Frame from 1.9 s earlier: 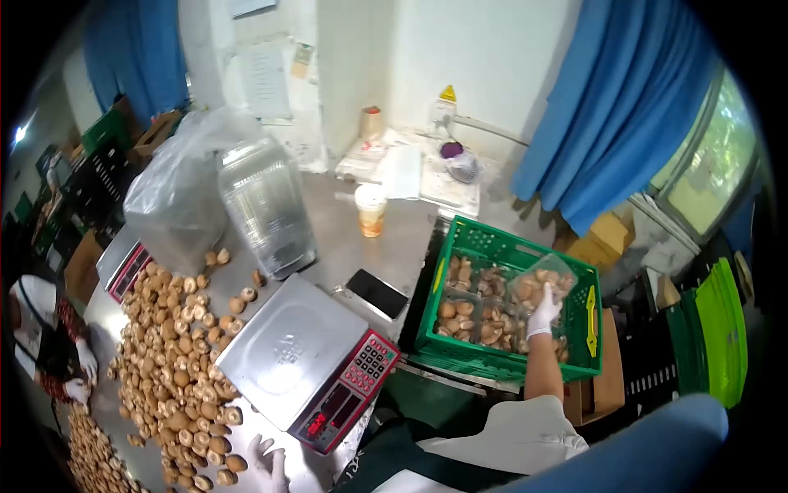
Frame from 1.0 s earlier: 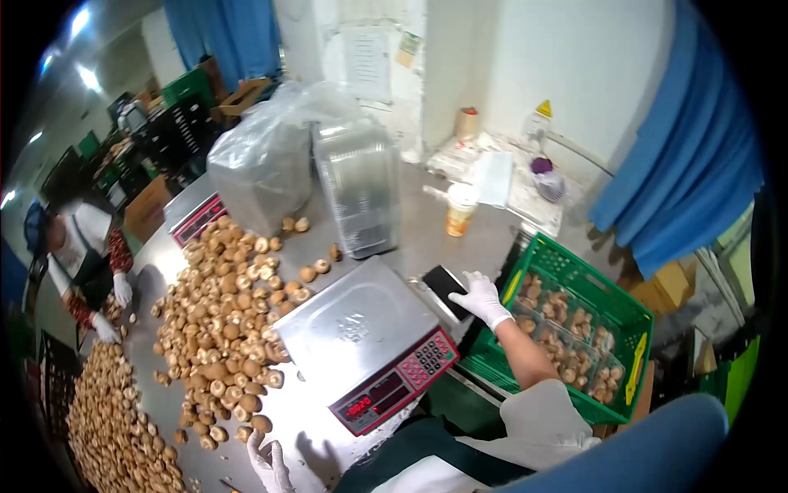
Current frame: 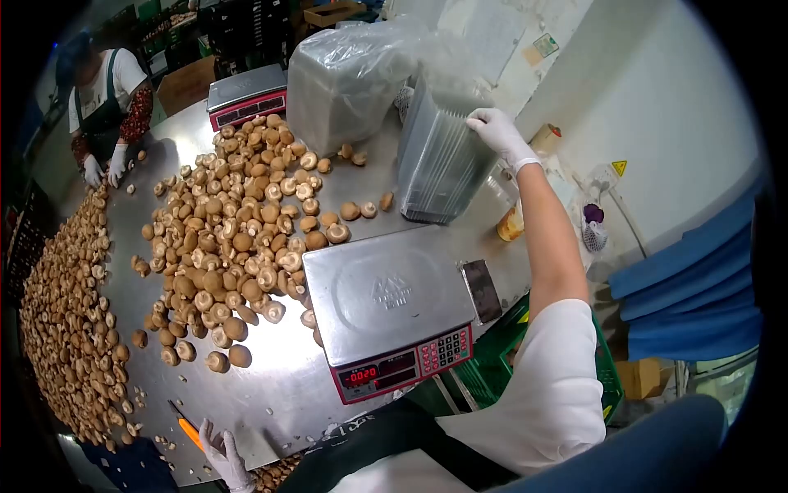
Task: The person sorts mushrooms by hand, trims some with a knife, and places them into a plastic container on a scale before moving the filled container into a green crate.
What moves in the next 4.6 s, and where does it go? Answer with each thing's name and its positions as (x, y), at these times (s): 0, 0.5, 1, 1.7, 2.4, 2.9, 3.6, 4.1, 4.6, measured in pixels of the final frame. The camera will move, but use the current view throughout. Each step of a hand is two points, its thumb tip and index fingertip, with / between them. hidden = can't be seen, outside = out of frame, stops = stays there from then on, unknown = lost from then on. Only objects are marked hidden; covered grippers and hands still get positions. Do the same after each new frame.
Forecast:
clear plastic clamshell container: hidden hidden hidden (459, 107) (452, 114) (419, 255) (416, 295) stops
left hand: (225, 433)/(204, 420) (224, 440)/(202, 428) (225, 442)/(203, 430) (226, 441)/(206, 430) (233, 444)/(213, 431) (235, 419)/(218, 406) (251, 357)/(231, 341) (200, 354)/(186, 344) (210, 347)/(199, 332)
right hand: (470, 120)/(472, 121) (469, 122)/(472, 129) (469, 123)/(473, 129) (474, 130)/(477, 135) (489, 112)/(485, 109) (453, 309)/(448, 297) (300, 406)/(290, 398) (237, 343)/(235, 314) (251, 346)/(247, 331)

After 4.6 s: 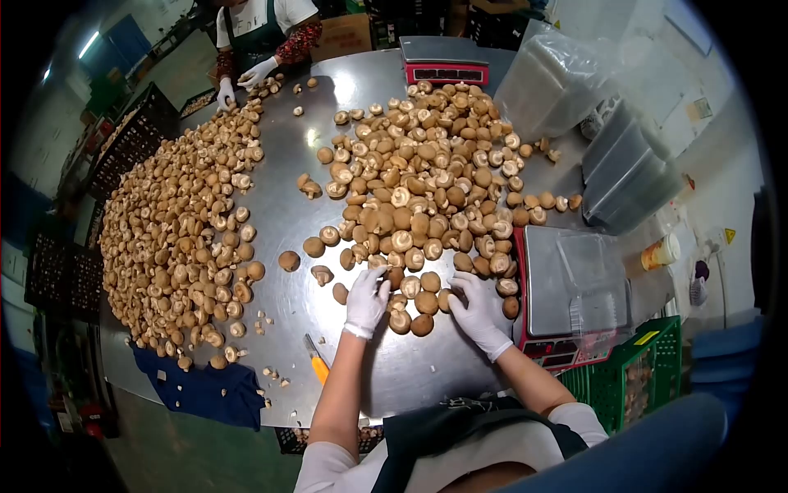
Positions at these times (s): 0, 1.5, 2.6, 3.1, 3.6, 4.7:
clear plastic clamshell container: (593, 290) (593, 290) (593, 290) (593, 290) (592, 298) (619, 313)
handful of mushrooms: hidden (421, 306) (410, 313) (606, 315) (612, 335) (626, 324)
left hand: (392, 289)/(384, 271) (381, 315)/(363, 282) (368, 347)/(348, 338) (382, 373)/(382, 368) (429, 366)/(429, 355) (403, 329)/(395, 315)
right hand: (450, 298)/(450, 283) (421, 334)/(419, 300) (404, 322)/(404, 289) (583, 340)/(597, 303) (606, 314)/(614, 310) (496, 334)/(491, 299)

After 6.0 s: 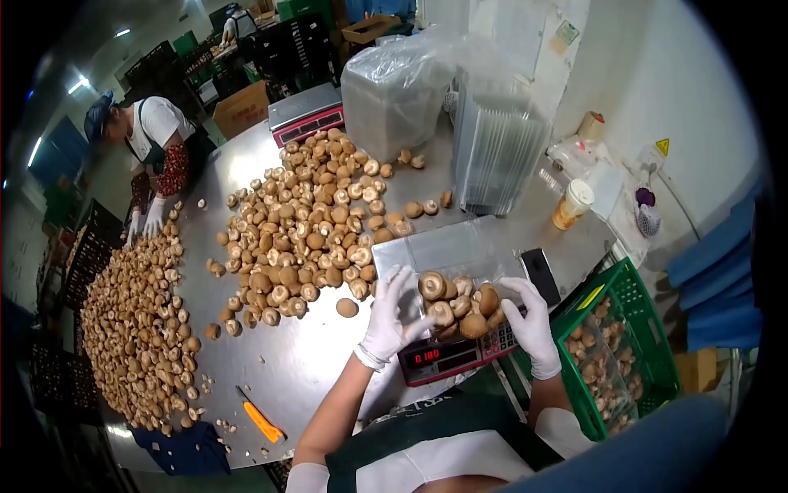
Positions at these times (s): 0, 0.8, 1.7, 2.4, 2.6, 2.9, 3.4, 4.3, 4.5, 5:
clear plastic clamshell container: (458, 296) (473, 296) (458, 291) (459, 288) (458, 287) (457, 297) (445, 303) (609, 318) (628, 325) hidden
brown mushroom: hidden hidden (347, 292) (330, 327) (326, 336) stops
left hand: (434, 319)/(409, 268) (461, 287)/(464, 262) (360, 293)/(342, 278) (334, 329)/(323, 309) (367, 328)/(350, 307) (417, 332)/(420, 323) (410, 353)/(403, 331) (458, 374)/(452, 330) (428, 354)/(414, 315) (353, 371)/(328, 352)
right hand: (505, 303)/(505, 283) (488, 287)/(485, 263) (525, 281)/(522, 267) (505, 249)/(503, 236) (518, 226)/(500, 219) (506, 309)/(506, 291) (492, 332)/(497, 325) (607, 337)/(604, 329) (629, 329)/(627, 332) (607, 266)/(622, 258)

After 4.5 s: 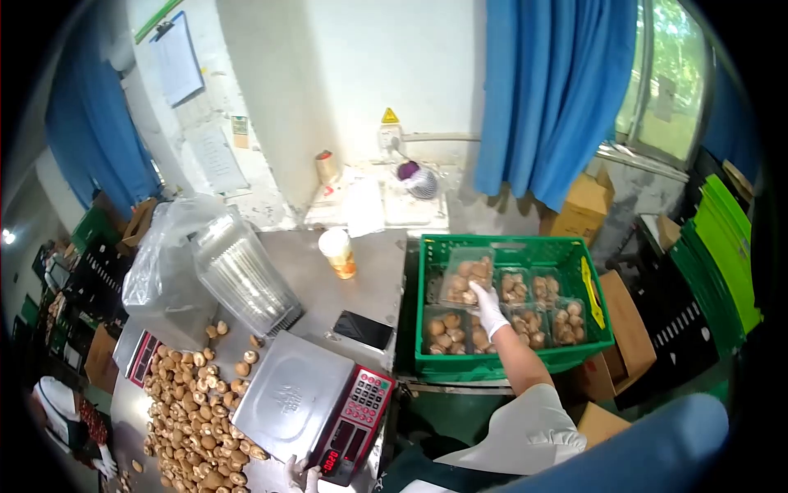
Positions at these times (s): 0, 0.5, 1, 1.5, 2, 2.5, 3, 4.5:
clear plastic clamshell container: hidden hidden (237, 255) (254, 316) (296, 397) stops
left hand: (316, 463)/(285, 447) outside outside outside (212, 477)/(204, 477) outside outside outside
right hand: (470, 281)/(477, 280) (407, 263)/(413, 244) (226, 257)/(232, 254) (256, 341)/(253, 344) (316, 444)/(291, 438) outside outside outside

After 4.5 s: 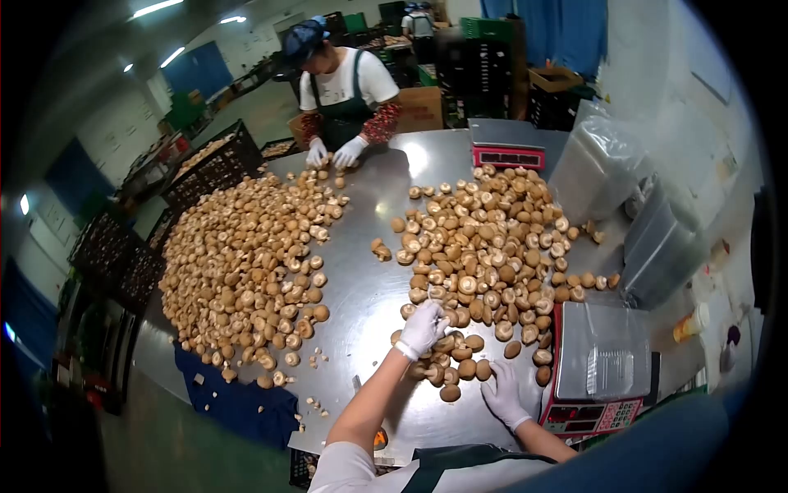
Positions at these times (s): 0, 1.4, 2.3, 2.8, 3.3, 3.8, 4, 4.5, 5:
orange utility knife: (376, 433) (361, 475) (359, 428) (387, 431) stops
brown mushroom with stem: hidden (340, 488) (348, 465) (401, 338) hidden hidden hidden hidden hidden
double handful of mushrooms: (448, 359) (448, 359) (448, 359) (448, 359) (444, 354) (450, 357) (518, 359) (622, 364) (617, 371)
left hand: (445, 321)/(443, 312) outside/(337, 483) (359, 465)/(354, 465) (404, 357)/(402, 321) (440, 377)/(442, 324) (441, 369)/(450, 340) (508, 378)/(522, 336) (618, 384)/(631, 340) (566, 372)/(566, 341)
right hand: (482, 387)/(490, 366) (361, 478)/(358, 470) (384, 431)/(371, 416) (451, 406)/(473, 357) (436, 380)/(452, 339) (455, 380)/(466, 346) (531, 387)/(550, 346) (626, 386)/(642, 343) (658, 373)/(663, 353)

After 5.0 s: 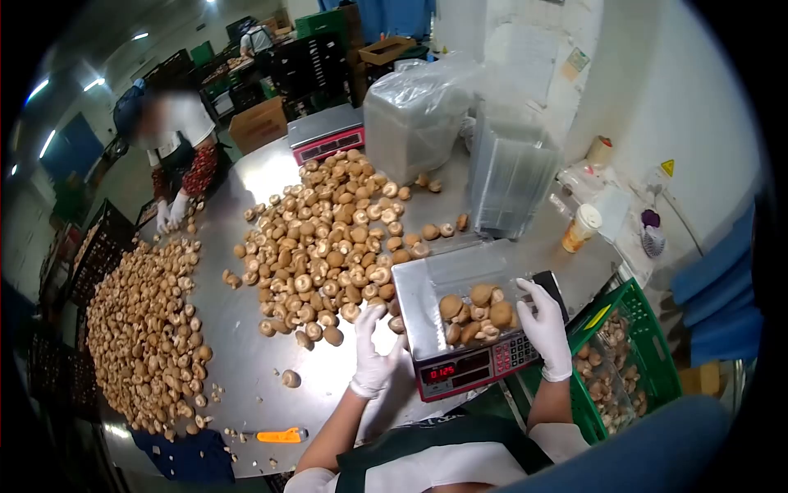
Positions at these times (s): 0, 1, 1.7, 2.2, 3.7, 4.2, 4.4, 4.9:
few brown mushrooms: hidden hidden (376, 382) (502, 302) hidden hidden hidden hidden
left hand: (403, 337)/(381, 309) (312, 343)/(301, 323) (324, 342)/(323, 332) (477, 329)/(475, 293) (491, 286)/(486, 280) (491, 286)/(492, 280) (492, 287)/(490, 286) (484, 291)/(485, 289)
right hand: (524, 304)/(520, 281) (318, 334)/(311, 321) (376, 396)/(367, 374) (495, 316)/(495, 288) (513, 314)/(518, 286) (508, 321)/(515, 295) stops

